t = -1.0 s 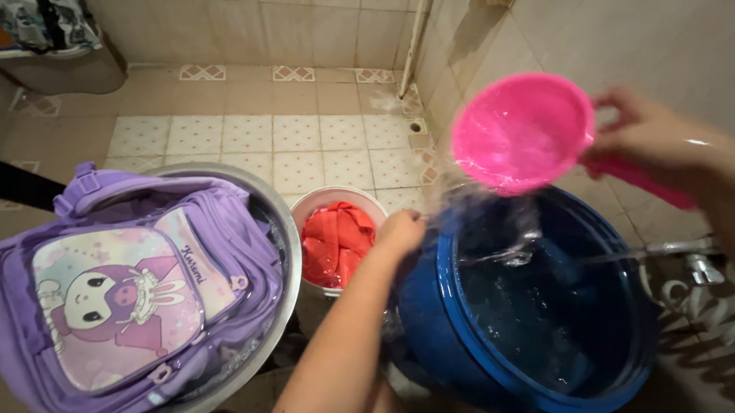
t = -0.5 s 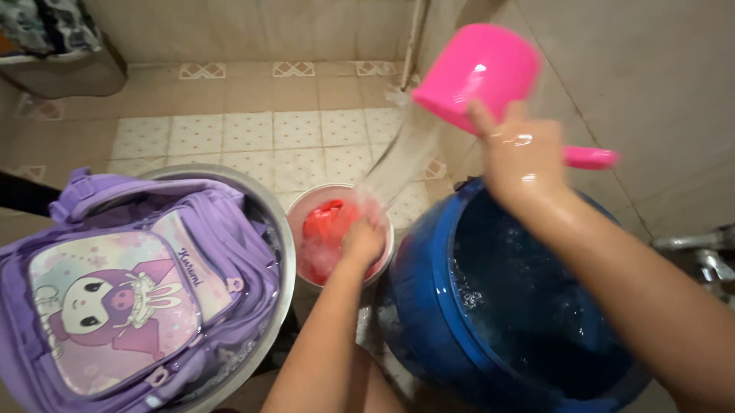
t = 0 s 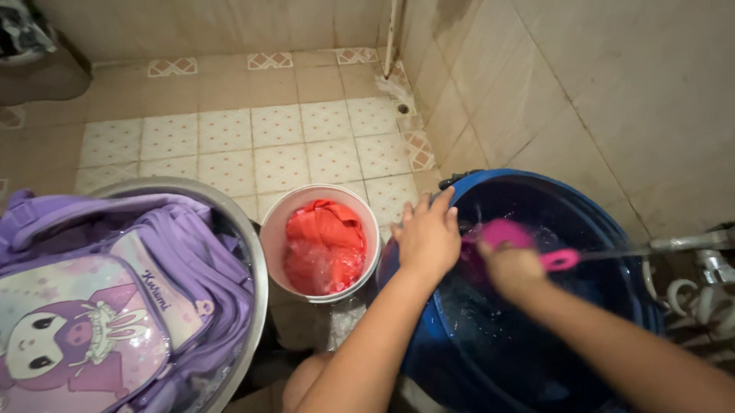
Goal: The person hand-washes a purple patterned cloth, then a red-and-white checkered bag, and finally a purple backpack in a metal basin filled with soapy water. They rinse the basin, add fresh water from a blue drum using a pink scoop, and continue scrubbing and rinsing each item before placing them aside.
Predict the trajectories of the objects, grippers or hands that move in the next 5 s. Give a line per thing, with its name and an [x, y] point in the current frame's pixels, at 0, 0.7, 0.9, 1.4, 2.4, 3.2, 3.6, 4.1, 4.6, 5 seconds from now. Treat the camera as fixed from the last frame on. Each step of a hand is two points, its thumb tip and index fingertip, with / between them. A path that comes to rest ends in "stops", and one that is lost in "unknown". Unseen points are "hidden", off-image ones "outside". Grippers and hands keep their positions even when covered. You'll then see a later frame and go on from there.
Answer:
pink plastic water scoop: [501, 243] [506, 227] [574, 182] [252, 174] [539, 106] [454, 269] [519, 238] [484, 124] [473, 84] [509, 268]
left hand: [454, 210]/[449, 186] [450, 203]/[443, 186] [432, 212]/[429, 206] [213, 262]/[174, 230] [230, 245]/[211, 231] [448, 211]/[450, 183] [452, 208]/[449, 192] [390, 218]/[391, 215] [369, 204]/[359, 191] [463, 207]/[448, 181]
right hand: [495, 263]/[483, 243] [546, 234]/[544, 219] [622, 192]/[629, 166] [306, 199]/[302, 131] [545, 181]/[545, 127] [457, 261]/[461, 252] [566, 259]/[561, 244] [519, 182]/[554, 109] [504, 179]/[486, 112] [513, 267]/[506, 255]

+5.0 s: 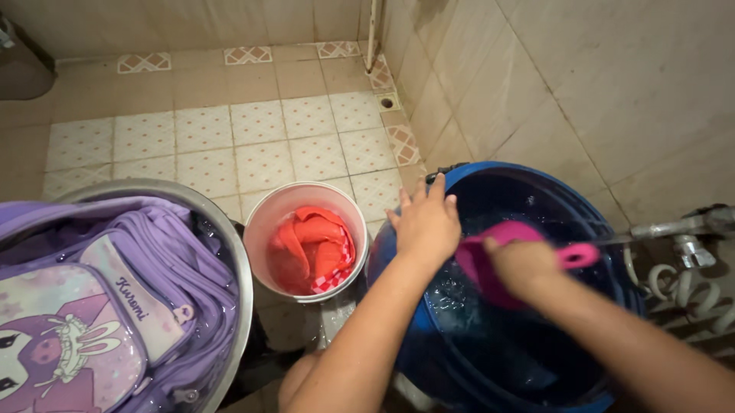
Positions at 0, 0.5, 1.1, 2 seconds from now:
pink plastic water scoop: [501, 259] [447, 256] [548, 157] [551, 261]
left hand: [453, 199]/[436, 173] [441, 198]/[439, 178] [404, 205]/[404, 200] [435, 199]/[412, 183]
right hand: [505, 258]/[498, 246] [465, 253]/[462, 234] [619, 203]/[619, 143] [576, 231]/[579, 226]

